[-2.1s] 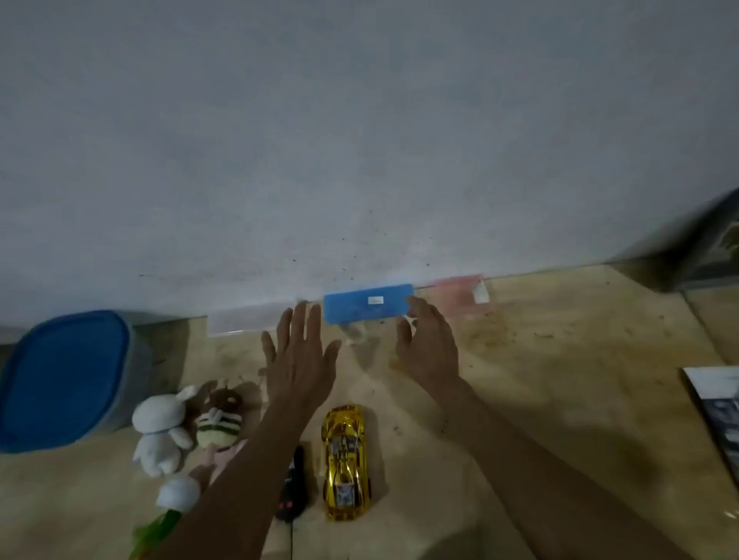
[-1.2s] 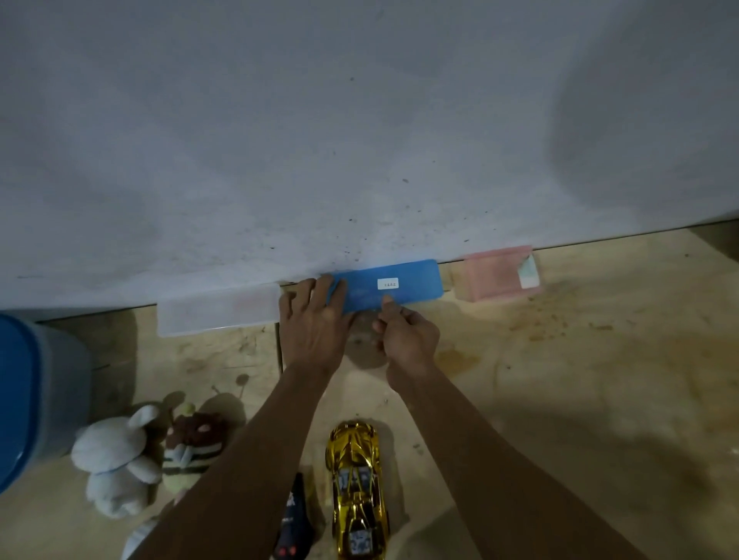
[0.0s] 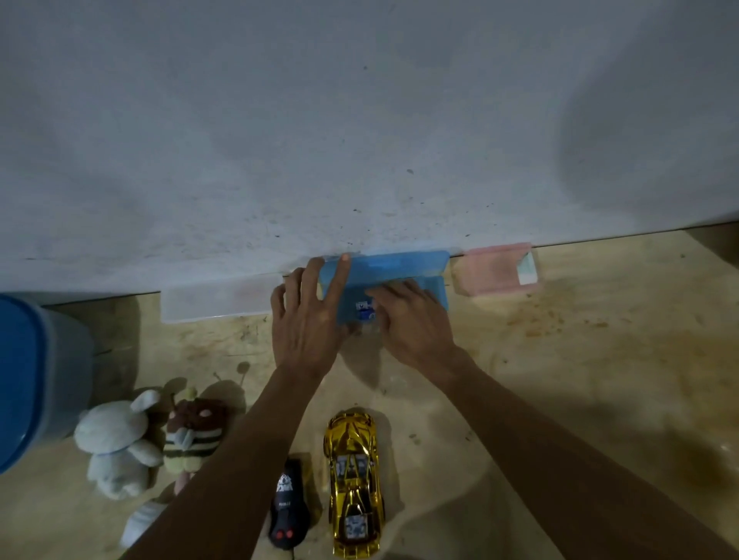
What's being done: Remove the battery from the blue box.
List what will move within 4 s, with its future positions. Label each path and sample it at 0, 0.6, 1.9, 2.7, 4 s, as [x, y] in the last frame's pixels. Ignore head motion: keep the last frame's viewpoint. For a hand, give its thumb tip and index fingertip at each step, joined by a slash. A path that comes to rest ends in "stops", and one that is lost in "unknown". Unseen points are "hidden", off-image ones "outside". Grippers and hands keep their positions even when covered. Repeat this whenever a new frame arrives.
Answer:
bunch of three blue batteries: [365, 308] [377, 308] hidden [402, 349] [418, 353]
left hand: [353, 327]/[336, 258] [355, 324]/[337, 257] [356, 327]/[336, 257] [357, 326]/[336, 257] [358, 308]/[346, 286]
right hand: [379, 308]/[374, 294] [367, 306]/[388, 303] [385, 354]/[392, 342] [386, 356]/[398, 332] [415, 304]/[420, 280]

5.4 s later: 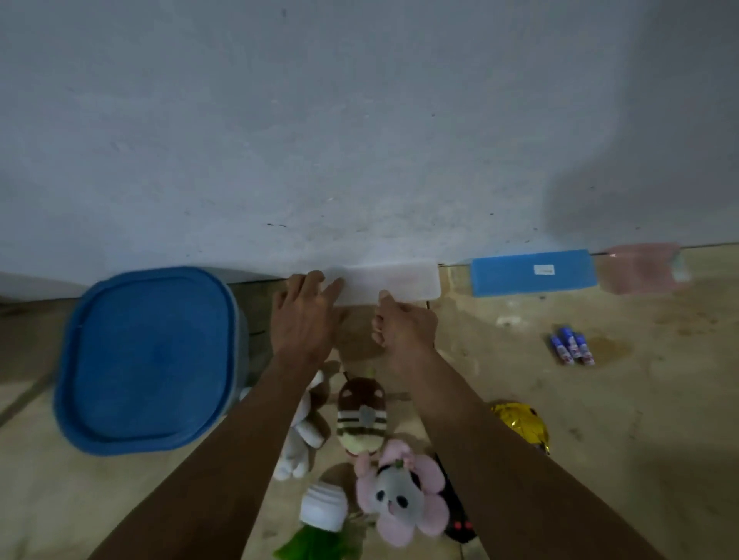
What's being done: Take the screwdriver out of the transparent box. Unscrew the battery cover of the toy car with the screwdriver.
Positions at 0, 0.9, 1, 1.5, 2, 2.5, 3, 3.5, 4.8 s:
transparent plastic box: [383, 284] [372, 280] [372, 281] [372, 280] [377, 285] [391, 295] [419, 312] stops
red and clear screwdriver: hidden [362, 292] [362, 292] [362, 292] [364, 306] [497, 303] [702, 430] outside hidden
gold toy car: [522, 427] [522, 427] [522, 427] [522, 427] [522, 427] [522, 427] [535, 471] [521, 449] outside
left hand: [343, 310]/[336, 278] [337, 320]/[333, 259] [338, 317]/[332, 260] [336, 315]/[331, 259] [339, 325]/[328, 263] [357, 333]/[337, 264] [590, 487]/[550, 419] [593, 508]/[564, 426] outside
right hand: [380, 292]/[377, 310] [382, 257]/[381, 271] [382, 266]/[382, 262] [375, 287]/[383, 283] [377, 297]/[376, 293] [498, 282]/[499, 280] [676, 395]/[690, 405] [737, 439]/outside unknown

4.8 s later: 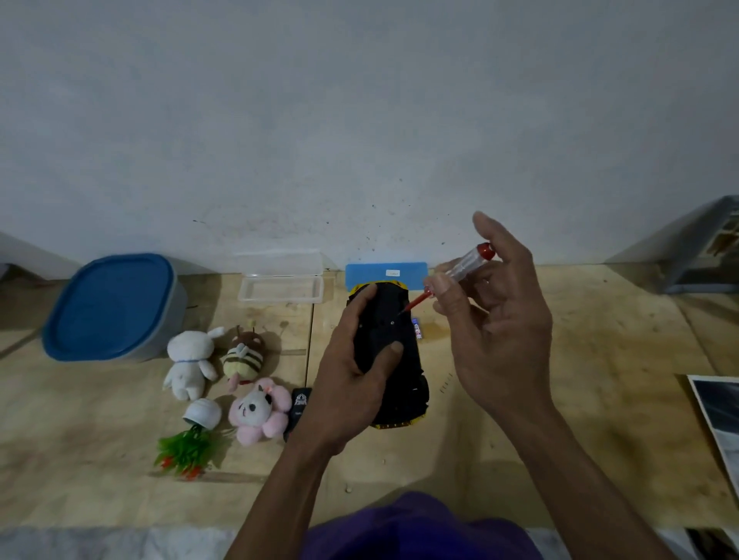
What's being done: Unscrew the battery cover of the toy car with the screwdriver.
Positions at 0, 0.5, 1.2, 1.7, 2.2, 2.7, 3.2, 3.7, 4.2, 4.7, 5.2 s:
red and clear screwdriver: [446, 278] [447, 267] [440, 260] [434, 256] [435, 256] [449, 246] [424, 305] [426, 311] [432, 315] [427, 363] [421, 373]
gold toy car: [390, 353] [390, 338] [393, 341] [393, 342] [395, 342] [396, 339] [395, 343] [391, 346] [382, 356] [331, 369] [327, 379]
black battery cover: [391, 343] [390, 329] [393, 330] [392, 331] [393, 332] [395, 333] [393, 338] [389, 341] [382, 353] [402, 384] [401, 393]
left hand: [395, 345]/[377, 286] [396, 333]/[376, 267] [398, 336]/[379, 270] [399, 336]/[379, 269] [402, 339]/[379, 270] [411, 355]/[381, 272] [414, 371]/[383, 275] [408, 372]/[380, 284] [399, 382]/[372, 296] [347, 391]/[320, 322] [343, 403]/[319, 335]
right hand: [444, 276]/[483, 215] [443, 264]/[488, 201] [437, 260]/[467, 198] [432, 254]/[451, 192] [430, 250]/[450, 190] [452, 231]/[471, 166] [395, 312]/[380, 308] [401, 319]/[381, 310] [397, 331]/[392, 326] [413, 374]/[413, 374] [410, 381]/[410, 384]

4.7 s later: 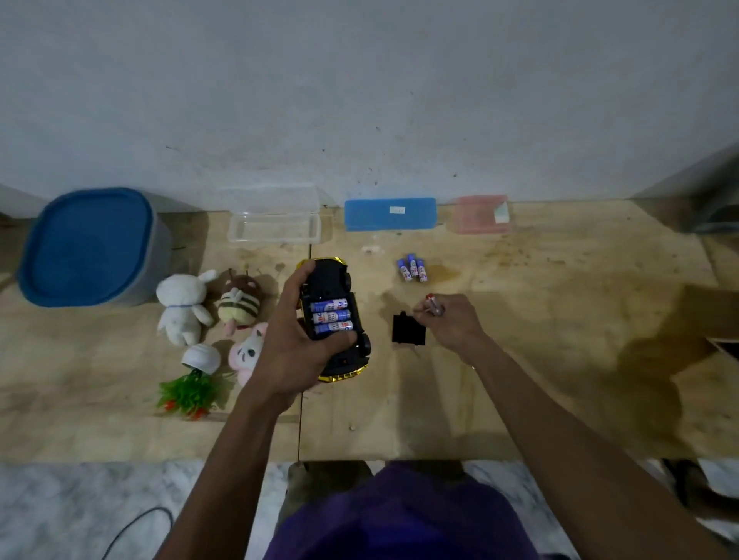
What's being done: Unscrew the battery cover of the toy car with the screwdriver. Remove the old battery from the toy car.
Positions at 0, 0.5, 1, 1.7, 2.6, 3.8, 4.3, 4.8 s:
red and clear screwdriver: [435, 308] [429, 318] [443, 328] [450, 351] hidden hidden hidden hidden
gold toy car: [334, 320] [331, 332] [342, 329] [352, 329] [377, 314] [380, 330] [383, 336] [381, 340]
blue AA battery: [329, 305] [328, 317] [338, 315] [347, 316] [373, 298] [377, 311] [432, 318] hidden
blue AA battery: [331, 316] [330, 328] [340, 326] [350, 327] [376, 312] [378, 328] stops
blue AA battery: [334, 327] [333, 340] [342, 337] [352, 339] [378, 325] [382, 340] [384, 346] [383, 348]
left hand: [351, 340]/[319, 266] [347, 352]/[319, 280] [359, 351]/[332, 277] [368, 354]/[340, 277] [394, 345]/[365, 253] [396, 358]/[364, 267] [405, 371]/[370, 272] [402, 387]/[377, 278]
right hand: [420, 319]/[419, 319] [415, 326]/[415, 329] [439, 324]/[439, 326] [434, 314]/[439, 314] [408, 303]/[391, 293] [385, 304]/[388, 284] [388, 308]/[386, 308] [370, 336]/[375, 333]

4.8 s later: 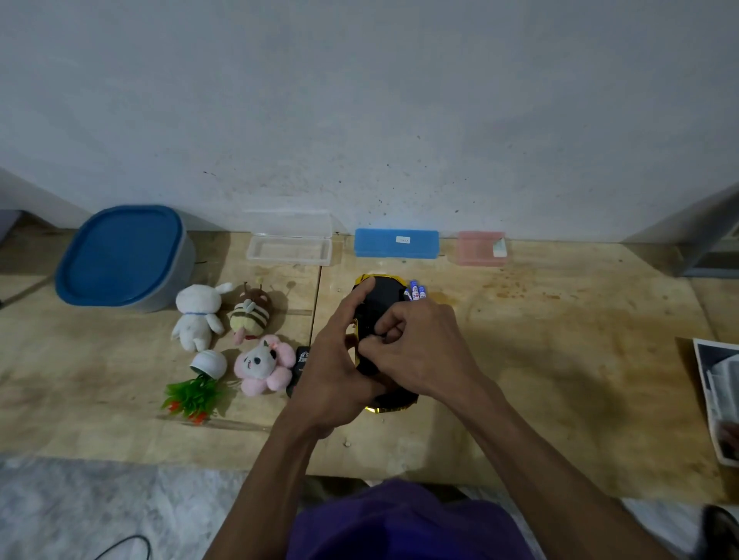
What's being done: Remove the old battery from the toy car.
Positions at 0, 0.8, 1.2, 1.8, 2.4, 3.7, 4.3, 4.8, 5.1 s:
gold toy car: [379, 342] [382, 345] [373, 335] [372, 318] [371, 326] [345, 372] [352, 359] [356, 358] [346, 344]
blue AA battery: [376, 334] [375, 330] hidden hidden [432, 338] hidden hidden hidden hidden
blue AA battery: [381, 351] [380, 355] [374, 343] [375, 327] [375, 331] hidden hidden [430, 396] hidden
left hand: [395, 387]/[379, 286] [396, 381]/[379, 291] [389, 375]/[360, 279] [394, 355]/[365, 263] [394, 357]/[365, 268] [361, 402]/[339, 327] [360, 390]/[350, 320] [361, 388]/[350, 318] [393, 319]/[372, 274]
right hand: [369, 338]/[374, 337] [366, 334]/[367, 334] [409, 311]/[402, 327] [407, 327]/[391, 328] [395, 329]/[395, 330] [425, 306]/[426, 335] [417, 337]/[412, 359] [427, 345]/[419, 360] [482, 303]/[481, 318]

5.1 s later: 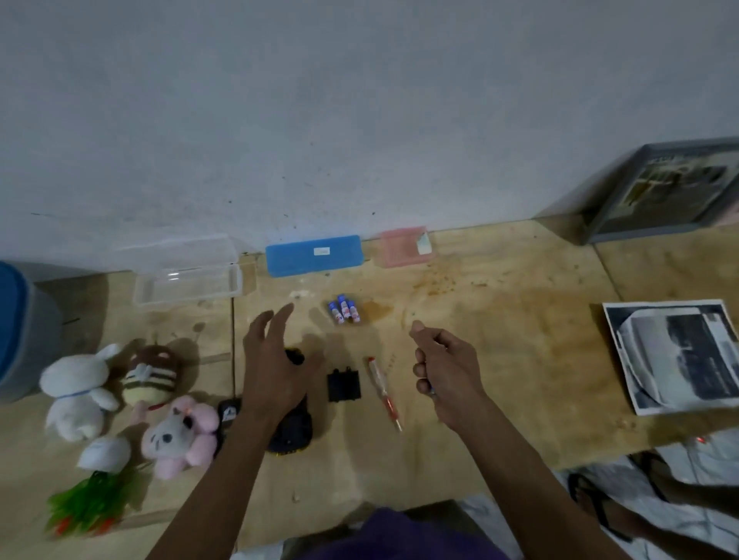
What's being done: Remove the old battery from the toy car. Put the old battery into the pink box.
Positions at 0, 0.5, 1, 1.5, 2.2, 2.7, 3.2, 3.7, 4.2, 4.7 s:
gold toy car: [293, 406] [293, 406] [293, 406] [293, 406] [293, 406] [293, 406] [293, 406] [293, 406] [289, 391] [295, 398]
pink plastic box: [404, 246] [404, 246] [406, 245] [416, 238] [417, 234] [417, 241] stops
left hand: [321, 355]/[289, 308] [397, 267]/[388, 247] [395, 274]/[386, 253] [409, 269]/[397, 226] [417, 262]/[399, 216] [400, 267]/[397, 236] [404, 266]/[399, 247] [398, 272]/[406, 243] [314, 355]/[286, 336] [312, 385]/[264, 353]
right hand: [411, 324]/[413, 341] [418, 258]/[414, 261] [414, 254]/[417, 269] [429, 225]/[428, 235] [432, 239]/[425, 236] [434, 245]/[435, 236] [429, 259]/[431, 250] [429, 263]/[428, 242] [360, 300]/[364, 286] [325, 302]/[338, 300]

